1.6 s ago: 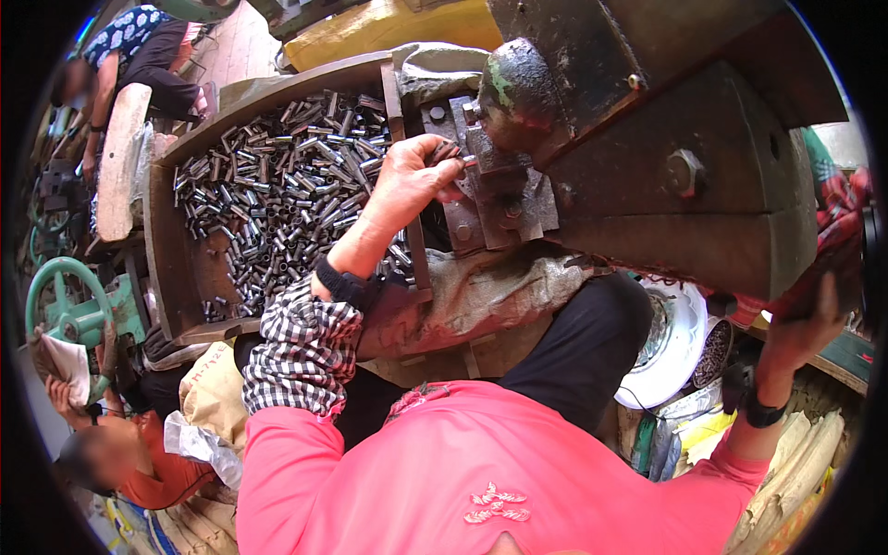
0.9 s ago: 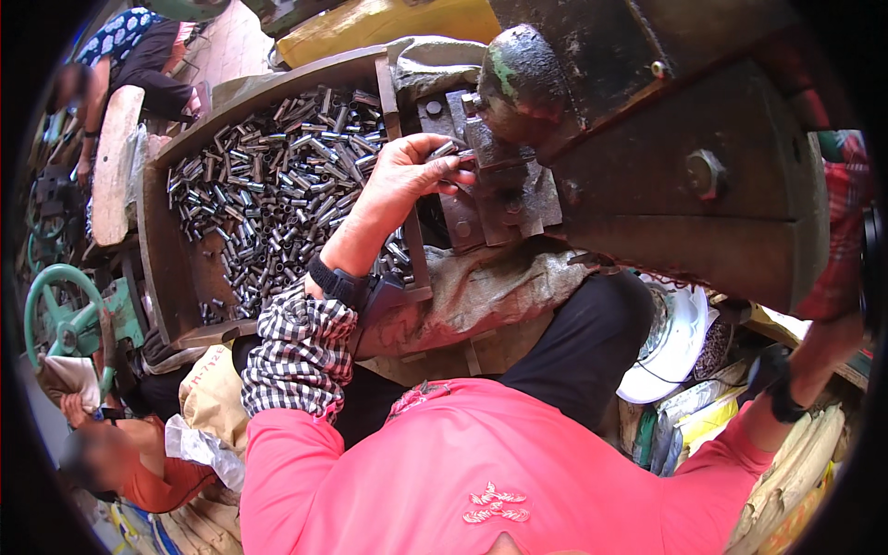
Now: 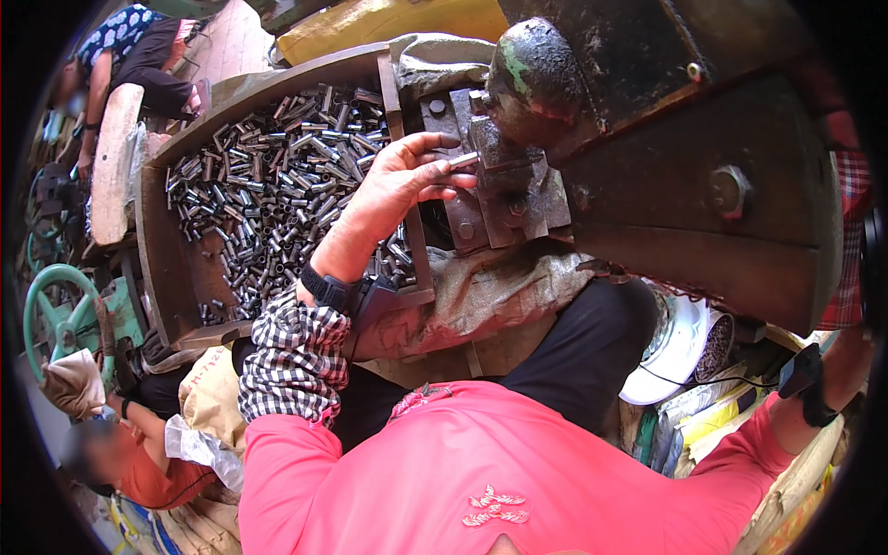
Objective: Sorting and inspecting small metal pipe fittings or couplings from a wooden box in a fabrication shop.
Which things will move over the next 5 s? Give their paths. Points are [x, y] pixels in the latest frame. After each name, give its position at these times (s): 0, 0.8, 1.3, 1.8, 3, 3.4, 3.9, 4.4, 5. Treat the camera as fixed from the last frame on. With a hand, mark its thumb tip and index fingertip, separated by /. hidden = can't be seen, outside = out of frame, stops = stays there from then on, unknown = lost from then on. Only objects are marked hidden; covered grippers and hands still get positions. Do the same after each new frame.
press handwheel wrapped in red plaid cloth: hidden hidden [849, 239] [739, 273] [739, 273] [739, 273] [739, 273] hidden hidden
shiny metal tube fitting: hidden hidden hidden hidden hidden [375, 235] [387, 221] [385, 229] [379, 225]
left hand: [446, 159]/[457, 143] [455, 158]/[461, 150] [455, 158]/[452, 156] [353, 255]/[351, 239] [349, 251]/[337, 240] [322, 228]/[316, 211] [360, 233]/[363, 224] [363, 233]/[359, 232] [354, 224]/[365, 215]

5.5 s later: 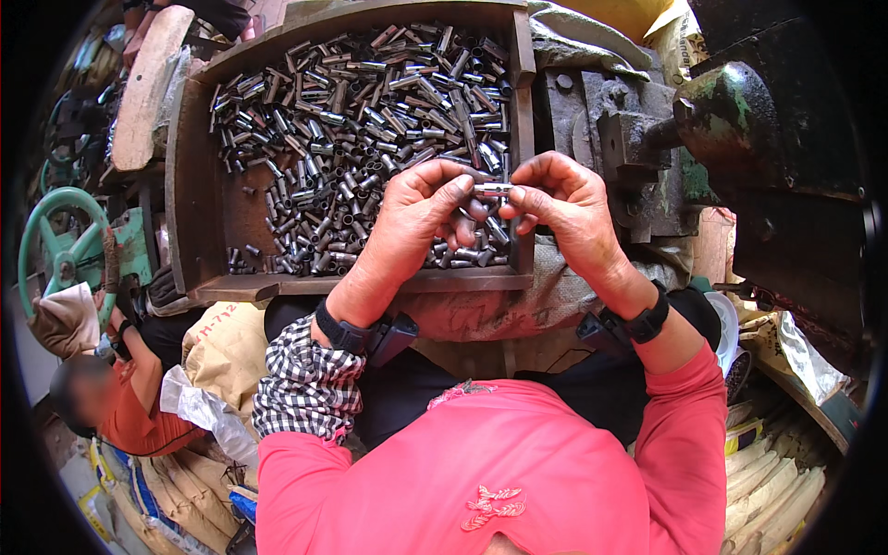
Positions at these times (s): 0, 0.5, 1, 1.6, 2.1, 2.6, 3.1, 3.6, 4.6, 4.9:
shiny metal tube fitting: [493, 190] [506, 226] [427, 168] hidden hidden hidden hidden hidden hidden hidden
shiny metal tube fitting: hidden hidden hidden hidden hidden [494, 181] [480, 183] [485, 185] [408, 149] hidden
left hand: [466, 180]/[478, 178] [490, 215]/[493, 210] [429, 178]/[443, 154] [448, 212]/[441, 199] [444, 202]/[445, 197] [456, 195]/[452, 189] [452, 178]/[464, 169] [459, 179]/[468, 172] [417, 159]/[429, 147] [444, 211]/[452, 190]
right hand: [519, 190]/[515, 183] [525, 217]/[516, 198] [493, 155]/[498, 144] [501, 176]/[512, 160] [498, 206]/[512, 196] [510, 191]/[510, 184] [509, 187]/[499, 191] [511, 183]/[504, 187] [503, 142]/[497, 130] [506, 142]/[503, 133]

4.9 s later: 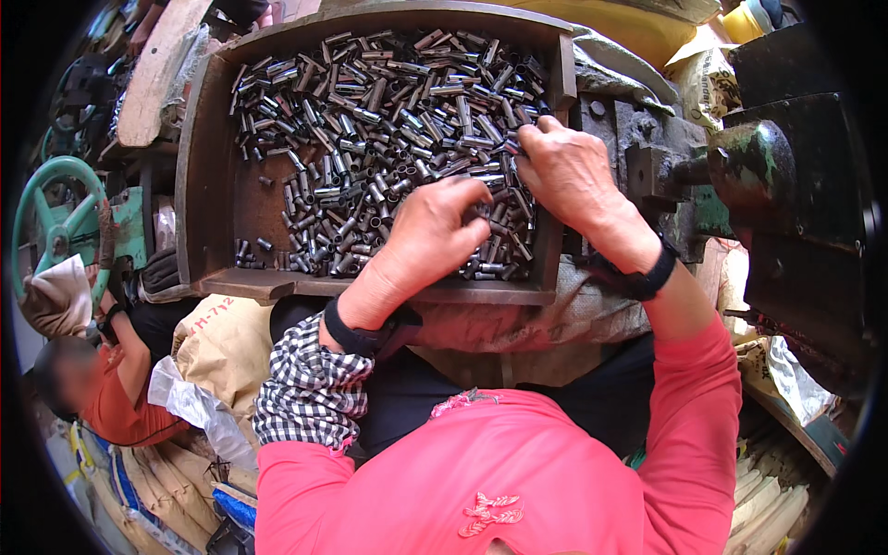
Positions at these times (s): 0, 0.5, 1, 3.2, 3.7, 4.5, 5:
small metal tube fitting: hidden hidden [489, 204] [470, 186] [479, 199] [473, 199] [489, 195]
left hand: [473, 222]/[482, 202] [475, 230]/[477, 225] [502, 216]/[499, 202] [500, 194]/[510, 189] [513, 201]/[517, 203] [506, 206]/[513, 202] [530, 212]/[524, 206]
right hand: [537, 161]/[535, 151] [533, 218]/[535, 200] [539, 200]/[541, 196] [553, 189]/[550, 194] [547, 198]/[550, 203] [536, 202]/[537, 208] unknown

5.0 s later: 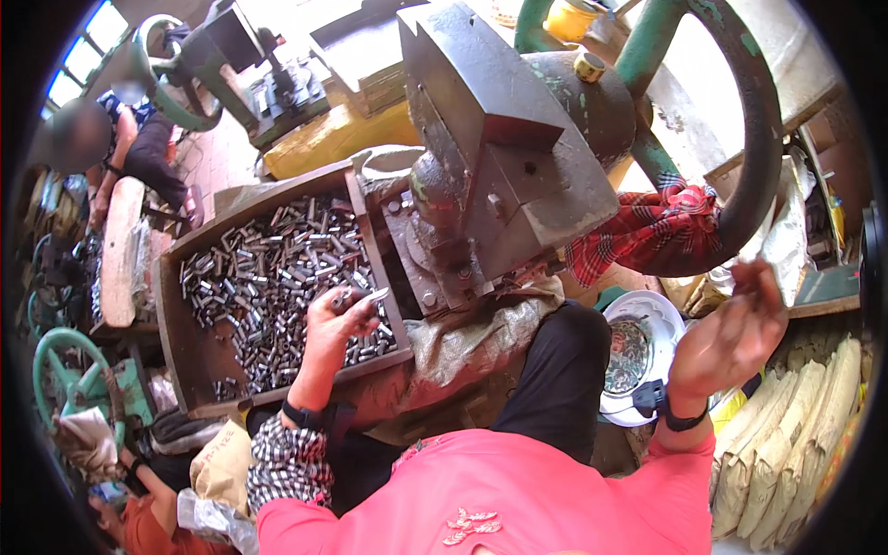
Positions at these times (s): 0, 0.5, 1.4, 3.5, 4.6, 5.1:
press handwheel wrapped in red plaid cloth: [680, 222] [688, 235] [733, 188] [796, 191] [654, 259] [654, 259]
shiny metal tube fitting: [375, 296] [412, 239] [433, 237] hidden hidden hidden
small metal tube fitting: [340, 301] [384, 242] [409, 232] [429, 238] hidden hidden
left hand: [370, 300]/[369, 298] [403, 244]/[402, 241] [432, 238]/[432, 233] [418, 243]/[423, 235] [359, 315]/[358, 303] [376, 318]/[361, 312]
right hand: [732, 304]/[754, 269] [694, 239]/[720, 211] [762, 158]/[759, 115] [836, 253]/[832, 233] [576, 311]/[571, 280] [382, 293]/[383, 288]

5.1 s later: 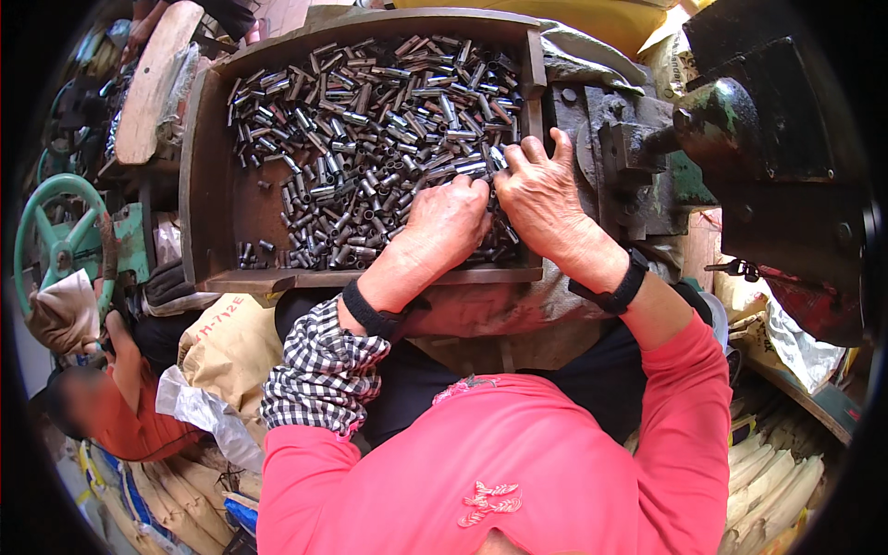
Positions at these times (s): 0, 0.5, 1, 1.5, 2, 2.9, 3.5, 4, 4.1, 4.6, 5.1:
shiny metal tube fitting: hidden hidden [504, 176] [509, 186] [520, 184] [511, 189] [509, 201] [512, 200] [513, 201] [508, 245] hidden
left hand: [488, 214]/[470, 201] [480, 222]/[474, 206] [473, 222]/[471, 212] [499, 211]/[496, 205] [501, 205]/[500, 194] [490, 187]/[498, 181] [502, 206]/[507, 195] [501, 203]/[504, 195] [499, 204]/[504, 196] [507, 259]/[502, 231] [457, 196]/[462, 174]
right hand: [512, 187]/[512, 182] [526, 193]/[534, 180] [523, 194]/[518, 167] [526, 188]/[528, 182] [539, 177]/[536, 171] [536, 182]/[528, 187] [534, 192]/[530, 196] [532, 189]/[532, 196] [534, 191]/[535, 198] [528, 225]/[527, 233] [499, 198]/[501, 192]

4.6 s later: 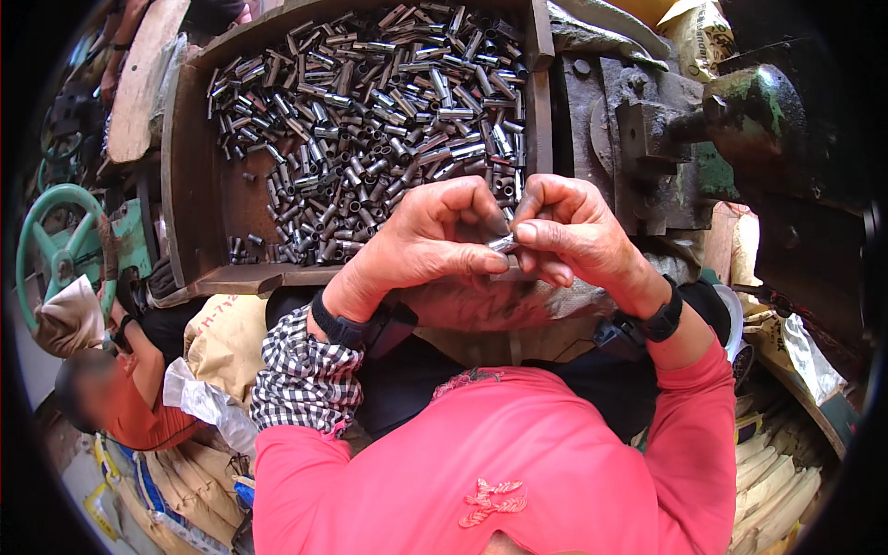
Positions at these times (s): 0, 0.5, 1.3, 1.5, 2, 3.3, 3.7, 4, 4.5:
left hand: [502, 261]/[499, 227] [448, 185]/[456, 158] [445, 198]/[443, 194] [445, 192]/[443, 188] [451, 191]/[441, 175] [477, 180]/[485, 171] [480, 176]/[487, 165] stops
right hand: [528, 221]/[528, 229] [496, 187]/[499, 179] [492, 224]/[489, 218] [488, 222]/[485, 216] [495, 207]/[493, 196] [528, 169]/[511, 160] [531, 158]/[530, 157] [533, 159]/[529, 164] [532, 162]/[529, 167]

